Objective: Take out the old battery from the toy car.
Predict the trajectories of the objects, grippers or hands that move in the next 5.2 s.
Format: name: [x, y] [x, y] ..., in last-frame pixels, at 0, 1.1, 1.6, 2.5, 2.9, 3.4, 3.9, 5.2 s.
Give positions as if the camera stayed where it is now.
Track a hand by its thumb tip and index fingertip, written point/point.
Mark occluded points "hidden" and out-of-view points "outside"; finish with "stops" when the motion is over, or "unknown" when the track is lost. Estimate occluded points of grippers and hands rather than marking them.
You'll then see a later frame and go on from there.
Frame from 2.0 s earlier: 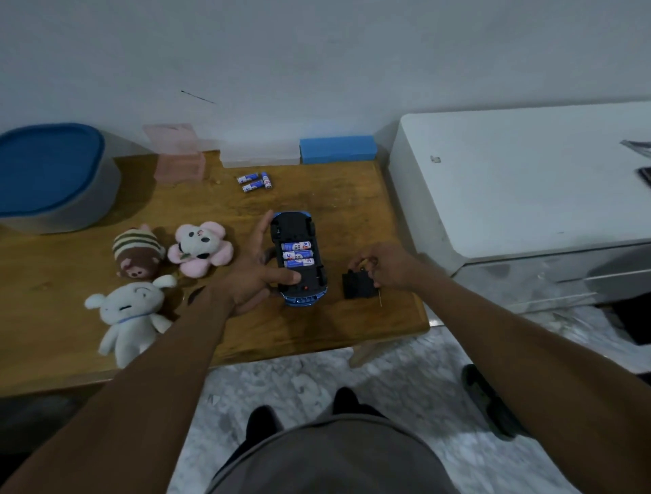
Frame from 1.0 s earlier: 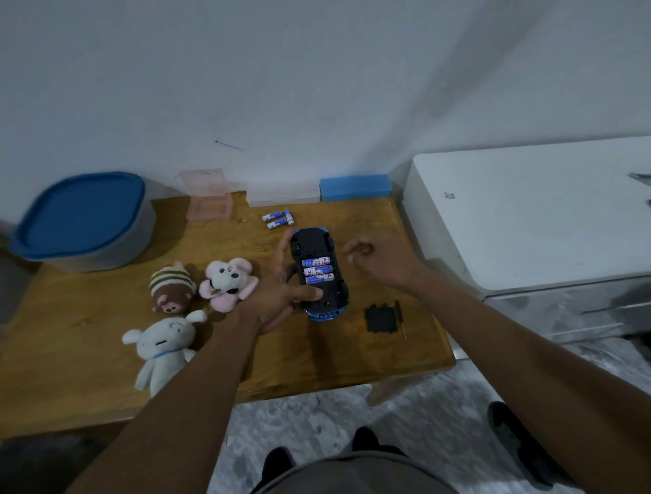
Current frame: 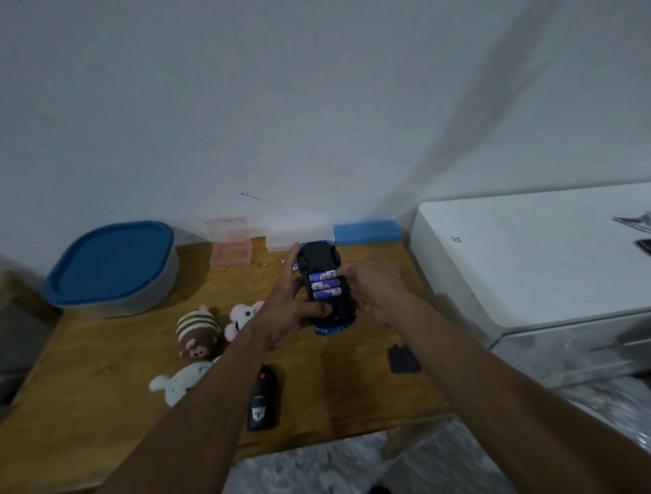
blue and black toy car: [325, 287] [333, 289] [330, 279] [334, 286] [341, 299] [345, 309] [339, 301] [321, 272]
blue and white AA battery: [322, 276] [376, 272] [371, 270] [363, 267] [361, 275] [358, 286] hidden hidden
blue and white AA battery: [324, 284] [332, 286] [330, 276] [332, 283] [338, 293] [353, 283] [369, 272] hidden
blue and white AA battery: [328, 292] [335, 295] [332, 285] [334, 291] [341, 301] [346, 309] [340, 305] [325, 277]
left hand: [328, 315]/[306, 245] [336, 317]/[314, 247] [336, 308]/[307, 237] [333, 311]/[316, 242] [335, 321]/[332, 250] [339, 328]/[342, 256] [335, 325]/[331, 255] [329, 299]/[299, 231]
right hand: [339, 271]/[339, 271] [363, 253]/[359, 253] [347, 267]/[348, 278] [343, 276]/[337, 271] [349, 286]/[324, 284] [337, 295]/[344, 290] [354, 253]/[341, 256] [344, 272]/[341, 275]

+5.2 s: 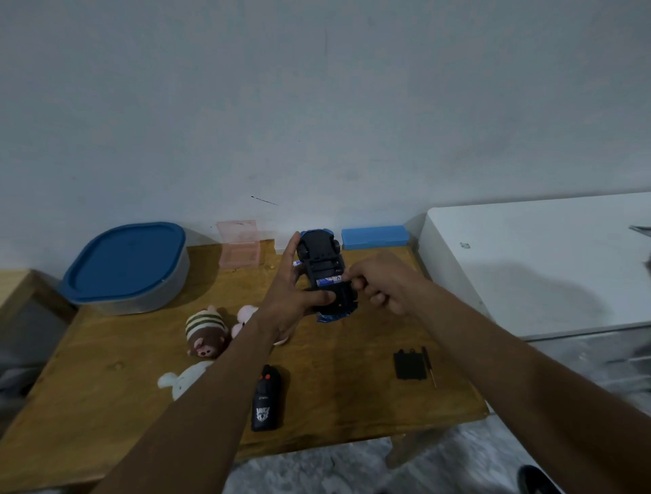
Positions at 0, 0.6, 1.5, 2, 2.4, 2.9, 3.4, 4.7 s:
blue and black toy car: [325, 275] [334, 281] [329, 289] [330, 296] [329, 308] [332, 345] [341, 346] [322, 352]
blue and white AA battery: [330, 280] [330, 275] [364, 265] hidden hidden hidden hidden hidden
left hand: [332, 302]/[304, 234] [338, 305]/[313, 238] [330, 313]/[308, 245] [330, 318]/[312, 254] [326, 329]/[311, 262] [329, 365]/[319, 301] [338, 362]/[330, 307] [371, 249]/[349, 237]
right hand: [348, 275]/[345, 279] [335, 269]/[339, 261] [348, 253]/[349, 259] [351, 252]/[361, 259] [361, 251]/[364, 268] [363, 291]/[364, 306] [370, 304]/[372, 317] [408, 249]/[414, 252]

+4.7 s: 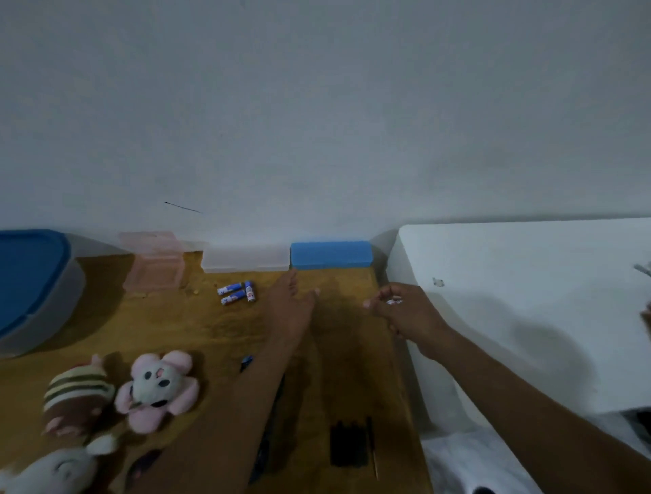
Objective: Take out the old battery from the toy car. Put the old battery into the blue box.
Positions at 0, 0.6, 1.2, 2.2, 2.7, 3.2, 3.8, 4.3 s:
left hand: [318, 289]/[293, 267] [323, 266]/[313, 246] [317, 267]/[320, 244] [314, 266]/[319, 249] [310, 264]/[318, 250] [318, 261]/[325, 247] [310, 226]/[311, 225] [314, 227]/[315, 230]
right hand: [362, 298]/[370, 301] [362, 268]/[368, 265] [359, 262]/[366, 255] [357, 257]/[361, 256] [356, 261]/[359, 262] [358, 261]/[360, 262] [357, 260]/[369, 256] [347, 253]/[348, 246]

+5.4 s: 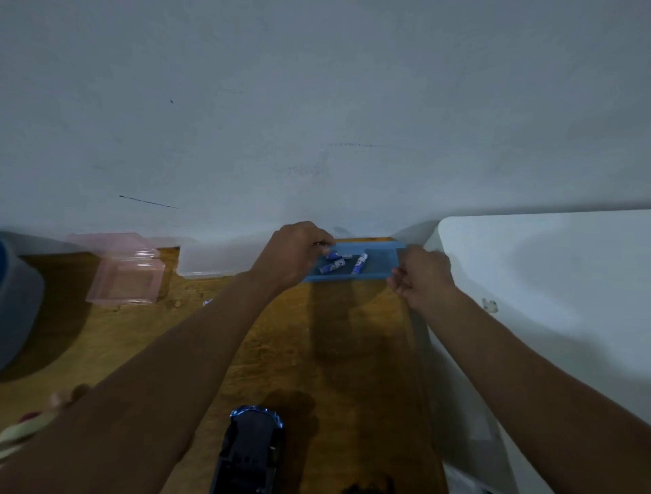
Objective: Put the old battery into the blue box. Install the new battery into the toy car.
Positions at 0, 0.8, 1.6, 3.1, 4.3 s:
blue and black toy car: [249, 456] [249, 456] [249, 456] [237, 462] [172, 353]
blue plastic box: [352, 262] [349, 249] [343, 248] [349, 246] [349, 246]
left hand: [322, 245]/[330, 240] [313, 270]/[324, 261] [316, 266]/[328, 246] outside/[207, 418] [164, 400]/[121, 302]
right hand: [401, 258]/[398, 255] [389, 257]/[384, 256] [382, 265]/[383, 246] [309, 467]/[323, 427] [238, 301]/[247, 293]

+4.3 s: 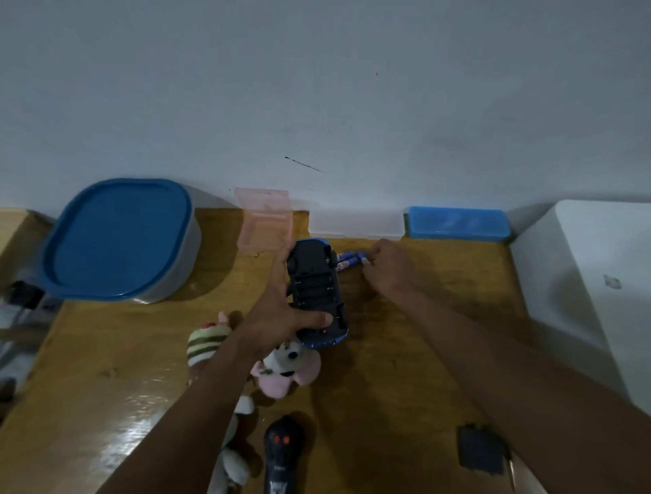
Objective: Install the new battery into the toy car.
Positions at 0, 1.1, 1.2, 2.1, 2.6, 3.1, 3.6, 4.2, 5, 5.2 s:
blue and black toy car: [316, 292] [356, 315] [361, 309] [389, 290] [381, 287] [374, 284] [374, 286] [356, 289] [288, 284] [294, 270]
blue and white AA battery: [364, 258] [413, 311] [416, 302] [412, 283] [396, 280] [375, 274] [373, 273] [353, 278] [279, 278] [286, 259]
left hand: [331, 321]/[300, 239] [355, 380]/[338, 253] [366, 372]/[346, 248] [413, 347]/[372, 230] [401, 343]/[369, 226] [395, 343]/[360, 220] [385, 347]/[362, 222] [365, 351]/[333, 223] [280, 329]/[263, 236] [287, 306]/[269, 220]
right hand: [364, 259]/[370, 254] [430, 299]/[430, 295] [432, 288]/[431, 286] [431, 277]/[445, 282] [416, 274]/[426, 283] [398, 272]/[405, 263] [387, 281]/[405, 270] [361, 285]/[381, 281] [352, 280]/[342, 279] [348, 267]/[342, 262]

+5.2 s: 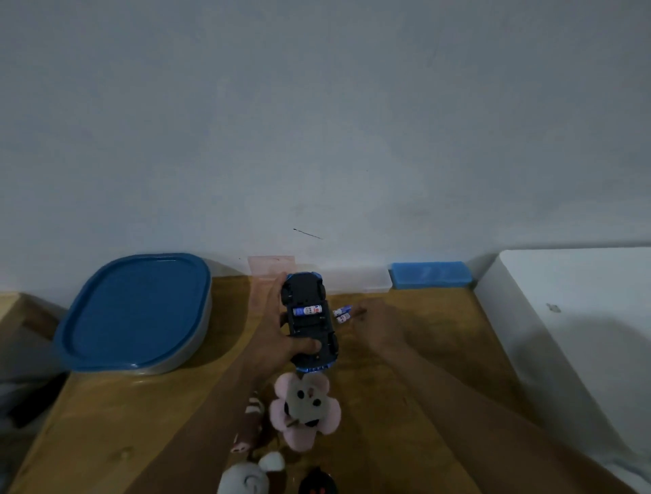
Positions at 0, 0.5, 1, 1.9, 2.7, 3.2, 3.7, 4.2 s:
blue and black toy car: [309, 322] [323, 308] [313, 316] [360, 323] [390, 326] [394, 324] [349, 333] [307, 339]
blue and white AA battery: [307, 310] [321, 298] [311, 304] [356, 310] hidden hidden [340, 317] [304, 325]
blue and white AA battery: [345, 317] [353, 324] [362, 331] [378, 314] [377, 315] [360, 322] [345, 328] [306, 335]
left hand: [315, 349]/[293, 277] [329, 334]/[302, 266] [321, 344]/[294, 271] [368, 352]/[333, 263] [398, 354]/[367, 261] [399, 358]/[371, 257] [357, 363]/[320, 270] [313, 368]/[294, 290]
right hand: [356, 314]/[349, 310] [351, 326]/[341, 311] [362, 336]/[359, 330] [381, 304]/[397, 307] [384, 316]/[371, 302] [387, 312]/[379, 312] [349, 316]/[349, 313] [371, 315]/[364, 313]

